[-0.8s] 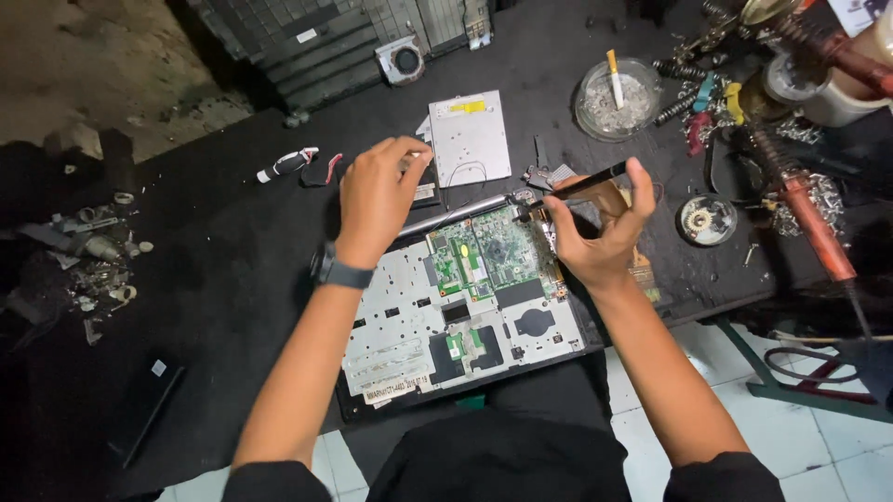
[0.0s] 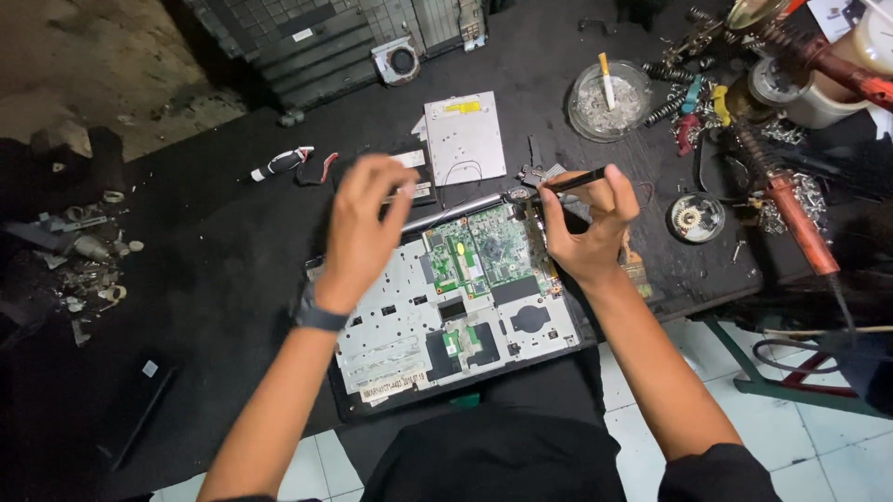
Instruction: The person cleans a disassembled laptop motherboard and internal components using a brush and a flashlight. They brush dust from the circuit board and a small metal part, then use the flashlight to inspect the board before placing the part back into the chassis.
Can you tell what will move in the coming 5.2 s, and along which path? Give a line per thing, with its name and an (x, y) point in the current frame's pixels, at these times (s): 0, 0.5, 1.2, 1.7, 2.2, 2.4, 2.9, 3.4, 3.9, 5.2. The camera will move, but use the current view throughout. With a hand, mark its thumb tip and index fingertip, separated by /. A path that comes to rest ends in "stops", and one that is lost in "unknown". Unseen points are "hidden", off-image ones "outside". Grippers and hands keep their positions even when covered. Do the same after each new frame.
black precision screwdriver: (569, 184) (480, 185) (440, 209) (422, 222) (426, 221) (427, 210) (425, 217) (426, 215) (432, 204) (542, 133)
left hand: (411, 188)/(417, 179) (464, 305)/(457, 258) (454, 293)/(435, 252) (454, 293)/(434, 253) (453, 294)/(430, 251) (430, 280)/(412, 246) (433, 277)/(414, 237) (434, 276)/(417, 240) (415, 272)/(408, 251) (436, 164)/(432, 166)
right hand: (547, 189)/(612, 162) (469, 203)/(502, 147) (434, 222)/(446, 174) (425, 232)/(411, 202) (426, 233)/(412, 200) (423, 227)/(416, 188) (426, 228)/(417, 196) (422, 225)/(419, 193) (428, 220)/(437, 171) (513, 143)/(596, 101)

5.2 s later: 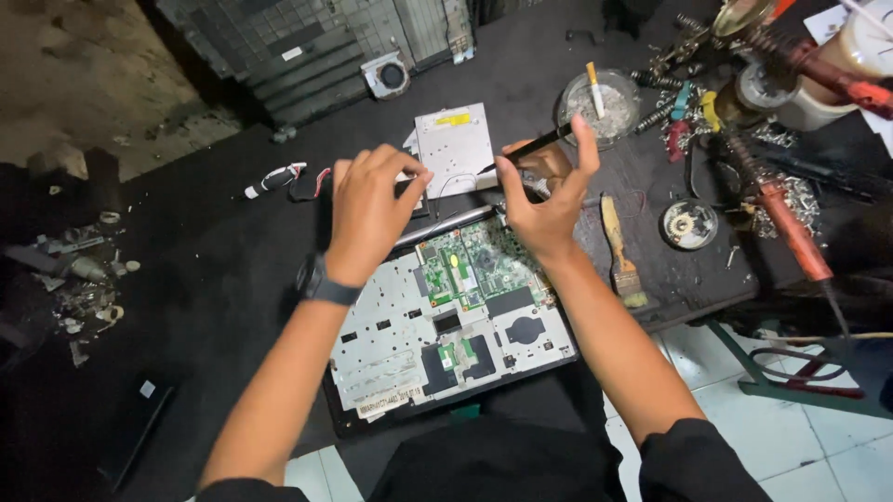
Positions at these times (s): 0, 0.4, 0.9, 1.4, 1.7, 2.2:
black precision screwdriver: (530, 148) (526, 145) (531, 146) (544, 140) (565, 147) (587, 228)
thin black laptop wire: (458, 176) (458, 176) (457, 189) (419, 249) (391, 294) (384, 293)
left hand: (427, 181)/(422, 183) (428, 155)/(429, 167) (456, 196)/(443, 184) (443, 231)/(447, 229) (405, 335)/(426, 309) (399, 364)/(398, 336)
right hand: (502, 158)/(582, 116) (498, 156)/(562, 121) (505, 152)/(572, 121) (520, 147)/(596, 120) (533, 151)/(620, 131) (564, 248)/(625, 185)

